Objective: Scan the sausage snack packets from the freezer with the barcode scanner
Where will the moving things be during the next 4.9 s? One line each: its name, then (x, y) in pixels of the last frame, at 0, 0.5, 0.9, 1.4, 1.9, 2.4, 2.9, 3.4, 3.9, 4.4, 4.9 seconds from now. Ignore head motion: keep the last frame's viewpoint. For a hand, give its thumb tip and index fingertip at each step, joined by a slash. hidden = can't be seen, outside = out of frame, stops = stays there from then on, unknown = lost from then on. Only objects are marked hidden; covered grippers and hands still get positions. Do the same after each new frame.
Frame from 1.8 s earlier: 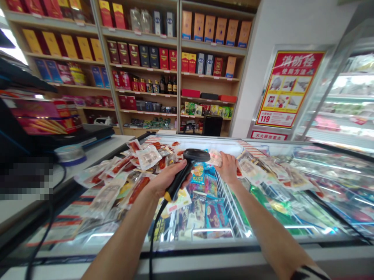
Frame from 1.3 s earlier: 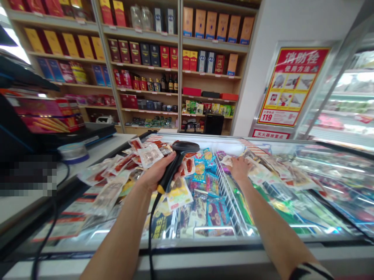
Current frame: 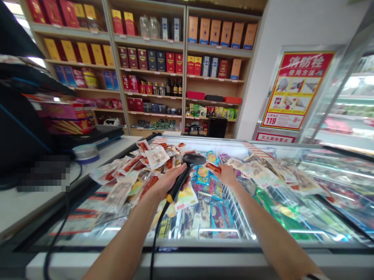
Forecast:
black barcode scanner: (185, 170) (185, 170) (185, 170) (176, 166) (177, 165) (182, 170) (182, 169) (183, 169) (180, 167) (177, 166) (179, 169)
red sausage packet: (213, 168) (218, 162) (220, 161) (228, 163) (241, 165) (241, 165) (241, 165) (241, 165) hidden hidden hidden
pale snack packet with yellow label: (186, 195) (186, 195) (186, 195) (186, 195) (189, 184) (209, 169) (215, 160) (217, 160) (229, 160) (237, 162) (237, 162)
left hand: (186, 165)/(189, 176) (186, 165)/(189, 177) (187, 165)/(190, 175) (177, 159)/(184, 165) (177, 160)/(184, 166) (183, 164)/(189, 173) (183, 164)/(189, 173) (183, 165)/(189, 173) (181, 163)/(187, 171) (177, 161)/(183, 168) (180, 162)/(186, 171)
right hand: (214, 171)/(218, 170) (220, 167)/(224, 164) (222, 165)/(226, 163) (225, 164)/(229, 161) (189, 189)/(194, 177) (214, 176)/(217, 167) (222, 167)/(223, 155) (223, 167)/(224, 155) (232, 167)/(235, 156) (209, 162)/(207, 161) (200, 169)/(206, 167)

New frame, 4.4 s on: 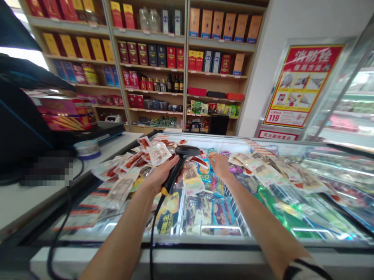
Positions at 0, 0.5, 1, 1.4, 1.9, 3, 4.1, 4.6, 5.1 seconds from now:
black barcode scanner: (178, 163) (181, 166) (183, 168) (185, 169) (183, 166) (177, 163) (185, 167) stops
red sausage packet: (200, 162) (202, 164) (220, 161) (223, 159) (225, 158) (246, 165) stops
pale snack packet with yellow label: (193, 181) (193, 181) (193, 181) (193, 181) (193, 181) (193, 178) (219, 157) stops
left hand: (179, 158)/(185, 165) (182, 159)/(188, 168) (184, 162)/(191, 170) (186, 162)/(189, 174) (183, 161)/(191, 167) (179, 158)/(184, 166) (186, 163)/(190, 171) (184, 160)/(192, 167) (184, 158)/(192, 165)
right hand: (211, 159)/(208, 158) (202, 167)/(208, 165) (220, 162)/(223, 159) (222, 161)/(225, 157) (225, 161)/(227, 157) (198, 169)/(204, 162) (226, 165)/(227, 153) (226, 166)/(226, 154) (221, 165)/(225, 155)

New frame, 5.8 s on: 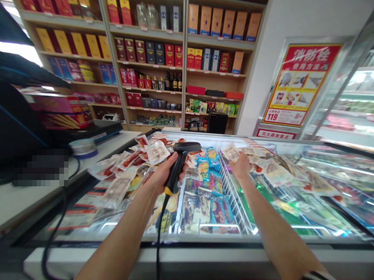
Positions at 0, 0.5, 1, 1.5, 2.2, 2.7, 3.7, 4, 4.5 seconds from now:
black barcode scanner: (179, 161) (177, 160) (177, 160) (179, 163) (183, 165) (182, 164) (175, 160) (173, 159) (171, 159)
pale snack packet with yellow label: (231, 153) (250, 160) stops
small clear snack packet: (192, 173) (192, 173) (192, 173) (212, 166) (218, 153) (218, 153) (251, 153) (255, 156) hidden
left hand: (178, 155)/(187, 161) (175, 154)/(184, 161) (175, 154)/(184, 160) (178, 156)/(185, 163) (183, 159)/(189, 166) (180, 157)/(189, 163) (173, 153)/(183, 159) (172, 152)/(181, 159) (171, 153)/(178, 160)
right hand: (232, 161)/(239, 153) (201, 168)/(200, 161) (203, 170)/(199, 166) (218, 163)/(214, 164) (221, 162)/(221, 161) (222, 161)/(222, 161) (253, 158)/(255, 153) (232, 156)/(233, 151) (185, 168)/(192, 165)

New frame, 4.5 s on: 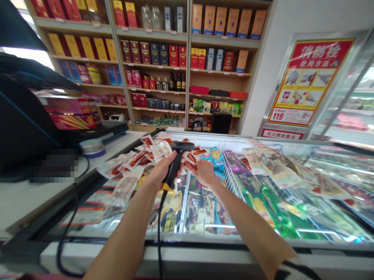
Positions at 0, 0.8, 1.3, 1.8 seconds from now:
black barcode scanner: (176, 159) (188, 164) (180, 161) (176, 159)
red sausage packet: (191, 166) (221, 157) (242, 156) (240, 158)
left hand: (176, 154)/(183, 160) (188, 160)/(193, 170) (180, 155)/(186, 161) (176, 154)/(183, 161)
right hand: (190, 168)/(197, 166) (223, 160)/(225, 154) (243, 159)/(244, 156) (238, 161)/(241, 155)

